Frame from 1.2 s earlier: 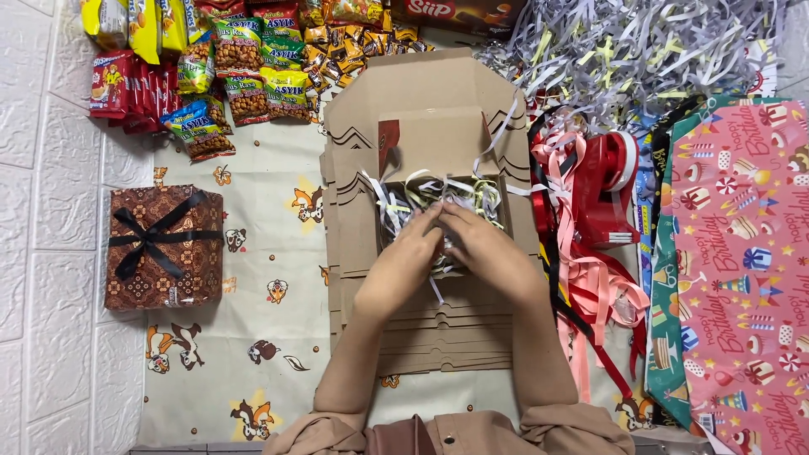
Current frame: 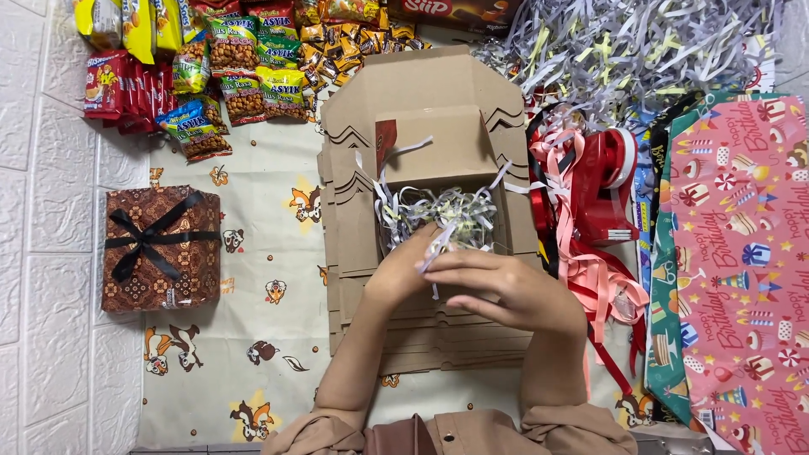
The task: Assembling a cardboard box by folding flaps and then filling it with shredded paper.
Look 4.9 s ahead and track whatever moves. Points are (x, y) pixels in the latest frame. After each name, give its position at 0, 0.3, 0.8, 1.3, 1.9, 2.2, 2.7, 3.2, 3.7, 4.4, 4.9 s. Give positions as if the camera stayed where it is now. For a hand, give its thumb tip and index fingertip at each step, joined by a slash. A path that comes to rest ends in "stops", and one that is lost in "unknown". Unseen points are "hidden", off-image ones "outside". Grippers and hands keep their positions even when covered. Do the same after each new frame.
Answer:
single white paper strip: (522, 187) (522, 187) (533, 186) (563, 183) (472, 204) hidden hidden hidden hidden hidden hidden
left hand: (439, 260)/(452, 242) (437, 259)/(439, 250) (423, 257)/(429, 241) (415, 250)/(421, 235) (368, 204)/(350, 177) (391, 200)/(367, 181) (383, 197)/(377, 181) (408, 218)/(426, 201) (462, 253)/(448, 226) (420, 287)/(425, 261) (440, 269)/(439, 264)
right hand: (451, 301)/(427, 281) (470, 239)/(457, 224) (551, 200)/(562, 170) (590, 181)/(585, 167) (486, 207)/(487, 204) (473, 204)/(467, 194) (500, 190)/(496, 171) (491, 191)/(484, 166) (469, 216)/(448, 203) (451, 236)/(432, 226) (452, 235)/(436, 238)

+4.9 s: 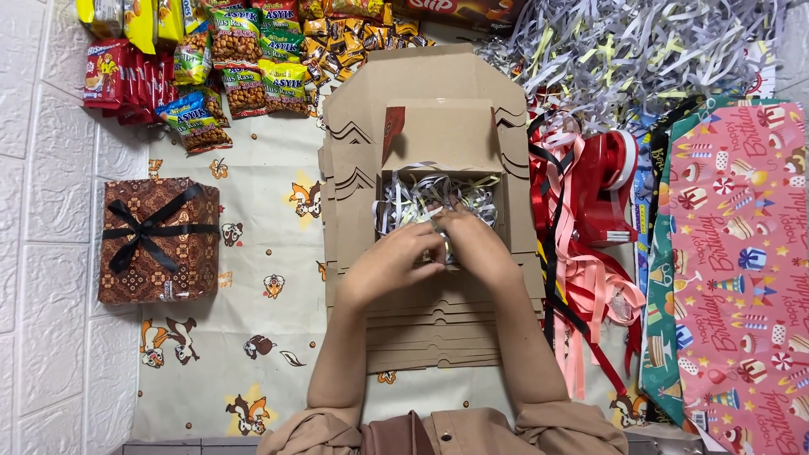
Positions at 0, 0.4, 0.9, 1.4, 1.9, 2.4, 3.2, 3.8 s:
bunch of lilac and yellow shredded paper: (440, 205) (445, 211) (439, 220) (427, 219) (425, 218) (435, 215) stops
left hand: (440, 267)/(439, 262) (426, 213)/(420, 210) (426, 211)/(425, 204) (381, 257)/(365, 236) (374, 220)/(370, 222) (403, 210)/(410, 206) (426, 225)/(442, 220) (397, 211)/(409, 200)
right hand: (452, 233)/(436, 235) (451, 236)/(435, 231) (462, 208)/(451, 183) (448, 204)/(433, 183) (460, 232)/(449, 218) (444, 249)/(440, 231) (468, 229)/(461, 219) (438, 269)/(435, 259)

